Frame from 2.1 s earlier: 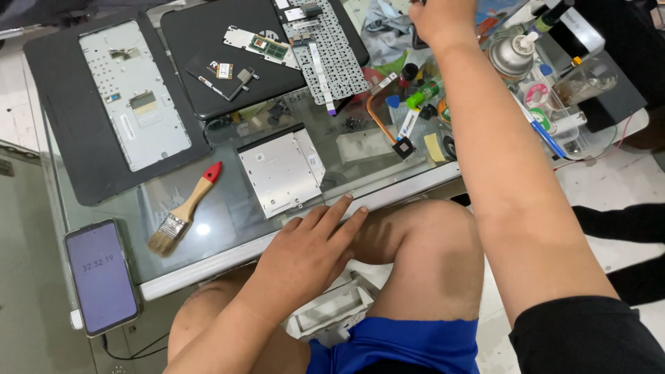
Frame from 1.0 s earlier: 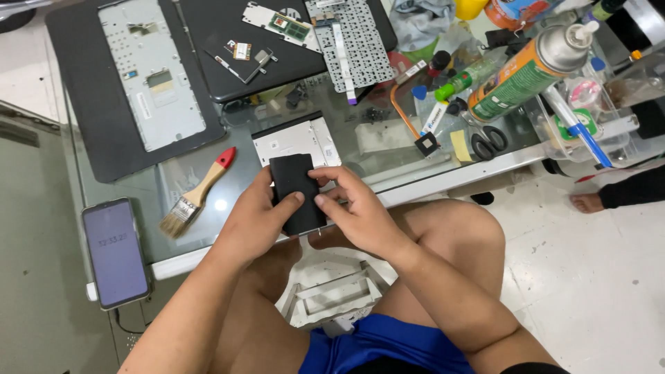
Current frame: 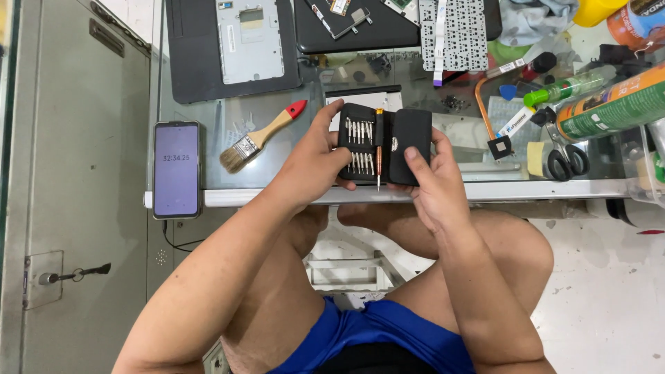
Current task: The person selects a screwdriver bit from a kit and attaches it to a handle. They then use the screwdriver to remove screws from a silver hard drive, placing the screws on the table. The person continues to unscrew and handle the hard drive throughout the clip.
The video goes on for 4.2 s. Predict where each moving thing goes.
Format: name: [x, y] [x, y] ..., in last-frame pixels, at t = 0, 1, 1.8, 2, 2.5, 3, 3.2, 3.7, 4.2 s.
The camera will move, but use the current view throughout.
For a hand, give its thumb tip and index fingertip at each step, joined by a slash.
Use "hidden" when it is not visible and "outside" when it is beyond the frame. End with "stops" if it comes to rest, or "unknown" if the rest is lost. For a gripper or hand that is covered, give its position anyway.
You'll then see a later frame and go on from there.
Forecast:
left hand: [343, 158]/[341, 107] [326, 147]/[326, 98] [316, 146]/[319, 130] [322, 143]/[323, 129] [315, 142]/[319, 126] [321, 165]/[319, 140] [322, 167]/[319, 140] [332, 171]/[318, 140] [341, 172]/[332, 130]
right hand: [410, 150]/[420, 131] [442, 148]/[441, 133] [416, 151]/[412, 134] [414, 154]/[409, 138] [402, 151]/[396, 127] [389, 161]/[395, 129] stops

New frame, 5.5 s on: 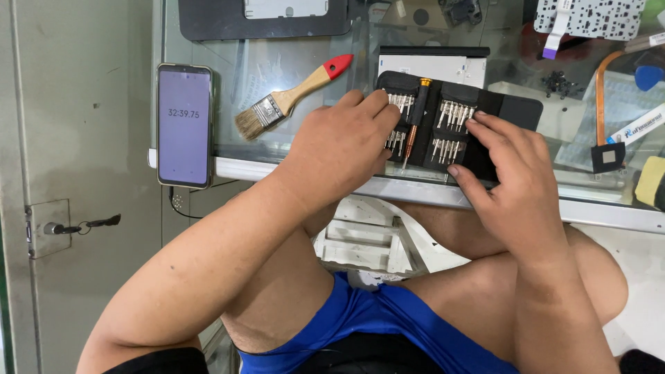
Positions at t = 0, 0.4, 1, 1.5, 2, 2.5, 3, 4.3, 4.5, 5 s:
small silver screwdriver bit: hidden hidden hidden hidden hidden hidden [390, 116] [387, 101] [385, 133] [377, 212]
left hand: [382, 153]/[382, 125] [390, 141]/[379, 132] [395, 124]/[390, 122] [381, 123]/[387, 123] [377, 127]/[386, 123] [382, 128]/[382, 126] [372, 118]/[383, 119] [378, 102]/[377, 98] [389, 164]/[381, 154] [369, 216]/[376, 210]
right hand: [454, 165]/[469, 122] [455, 164]/[468, 122] [451, 166]/[466, 122] [422, 171]/[446, 118] [396, 170]/[420, 107] [389, 173]/[447, 92] [395, 171]/[394, 135] [393, 171]/[395, 130] [391, 177]/[400, 128] [444, 164]/[458, 179]

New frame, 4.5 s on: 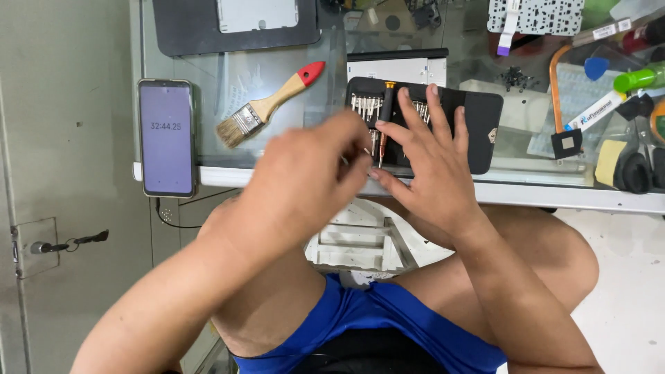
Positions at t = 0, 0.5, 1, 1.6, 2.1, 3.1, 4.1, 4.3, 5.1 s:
black screwdriver kit case: [421, 126] [421, 126] [421, 126] [421, 126] [416, 130] [404, 135] [387, 144] [404, 139] [404, 139]
silver optical drive with black bezel: [397, 69] [397, 69] [397, 69] [397, 69] [379, 71] [397, 77] [426, 16] outside [458, 113]
small silver screwdriver bit: [361, 131] [359, 206] hidden hidden hidden hidden hidden hidden hidden
left hand: [365, 159]/[358, 151] [351, 211]/[358, 205] [348, 226]/[359, 223] [360, 228]/[376, 219] [379, 195]/[382, 193] [356, 211]/[365, 196] [338, 209]/[354, 198] [344, 205]/[352, 194] [395, 90]/[399, 74]
right hand: [371, 173]/[377, 127] [420, 158]/[435, 172] [486, 128]/[483, 117] [421, 176]/[443, 87] [391, 60]/[380, 42] [433, 61]/[413, 54] outside outside [557, 114]/[528, 94]

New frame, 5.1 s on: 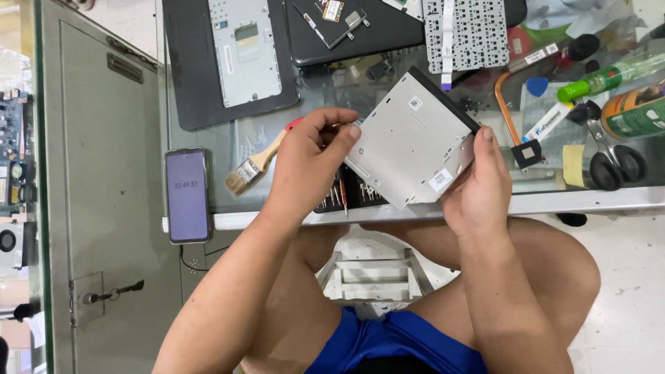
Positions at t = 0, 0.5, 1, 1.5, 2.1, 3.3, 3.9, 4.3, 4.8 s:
silver optical drive with black bezel: [410, 140] [423, 149] [406, 170] [403, 171] [409, 179] [387, 185] [385, 180] stops
small silver screwdriver bit: hidden hidden [353, 186] [345, 175] [320, 159] [380, 200] hidden hidden hidden
left hand: [347, 130]/[350, 118] [336, 133]/[347, 109] [357, 190]/[358, 161] [347, 183]/[327, 160] [322, 166]/[309, 158] [372, 201]/[371, 205] [395, 185]/[399, 193] [394, 183]/[399, 193] [399, 190]/[411, 203]
right hand: [489, 129]/[467, 117] [424, 175]/[429, 155] [401, 182]/[408, 164] [405, 183]/[405, 162] [402, 190]/[404, 167] [388, 196]/[381, 171] [388, 197]/[373, 174] [391, 197]/[375, 173] [384, 193]/[371, 167]

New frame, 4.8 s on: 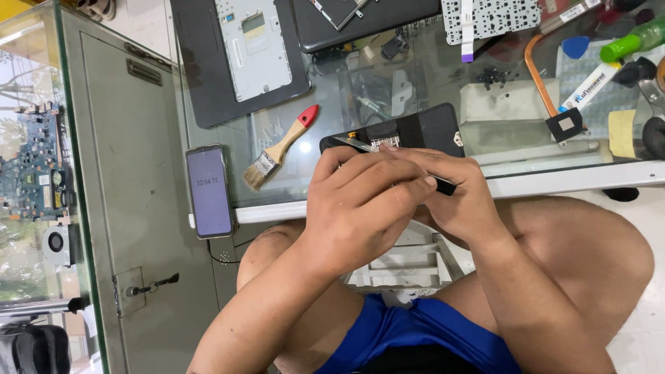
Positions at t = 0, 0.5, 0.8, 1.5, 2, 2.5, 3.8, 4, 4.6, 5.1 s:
silver optical drive with black bezel: [397, 166] [393, 161] [393, 159] [381, 145] [366, 147] [354, 166] [354, 181] [356, 177] [357, 160] [357, 165]
small silver screwdriver bit: hidden hidden hidden hidden hidden [366, 158] [365, 178] [371, 177] [382, 164] [370, 167]
left hand: [414, 176]/[428, 189] [423, 168]/[422, 191] [428, 174]/[424, 189] [399, 154]/[406, 157] [370, 138]/[380, 137] [363, 160]/[373, 150] [358, 175]/[372, 173] [355, 168]/[374, 167] [358, 156]/[364, 169] [356, 161]/[358, 170]
right hand: [401, 179]/[386, 153] [399, 175]/[385, 150] [415, 167]/[407, 156] [413, 158]/[429, 149] [397, 150]/[406, 131] [390, 166]/[400, 144] [389, 185]/[401, 162] [388, 174]/[401, 158] [389, 167]/[394, 138] [380, 165]/[391, 140]

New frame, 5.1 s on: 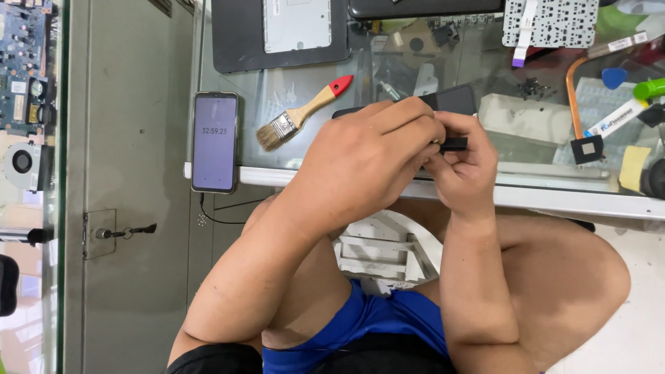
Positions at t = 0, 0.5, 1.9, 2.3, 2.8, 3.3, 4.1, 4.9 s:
silver optical drive with black bezel: [405, 142] [393, 146] [467, 194] [479, 168] [452, 162] [454, 169] [449, 168] [446, 153]
small silver screwdriver bit: [436, 143] [418, 154] hidden hidden hidden hidden hidden hidden
left hand: [423, 134]/[422, 145] [419, 149]/[404, 152] [437, 155]/[428, 142] [380, 130]/[398, 127] [406, 138]/[413, 131] [455, 169]/[460, 169] [464, 178]/[467, 175] [476, 165]/[483, 161]
right hand: [420, 148]/[434, 126] [420, 147]/[419, 130] [497, 177]/[499, 176] [498, 185]/[518, 167] [461, 176]/[477, 164] [461, 179]/[473, 167] [461, 178]/[469, 168] [462, 173]/[471, 159]

